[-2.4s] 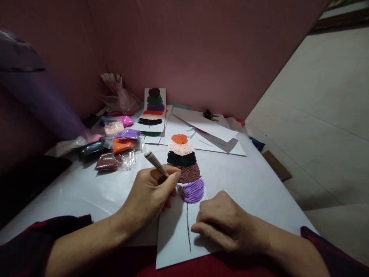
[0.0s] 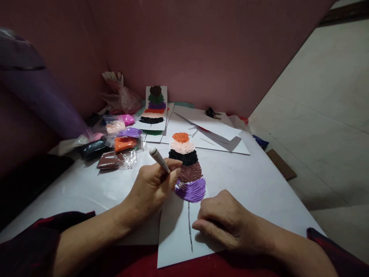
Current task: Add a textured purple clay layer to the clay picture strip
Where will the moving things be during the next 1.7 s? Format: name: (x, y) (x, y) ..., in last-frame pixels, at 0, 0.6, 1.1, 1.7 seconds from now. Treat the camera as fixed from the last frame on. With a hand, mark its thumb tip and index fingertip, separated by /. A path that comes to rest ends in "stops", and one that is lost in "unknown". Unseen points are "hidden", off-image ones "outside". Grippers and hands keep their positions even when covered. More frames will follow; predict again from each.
metal fork with patterned handle: (166, 168) (161, 161) (138, 163) (157, 162)
left hand: (180, 171)/(184, 168) (170, 165)/(176, 158) (166, 159)/(170, 156) (176, 159)/(173, 169)

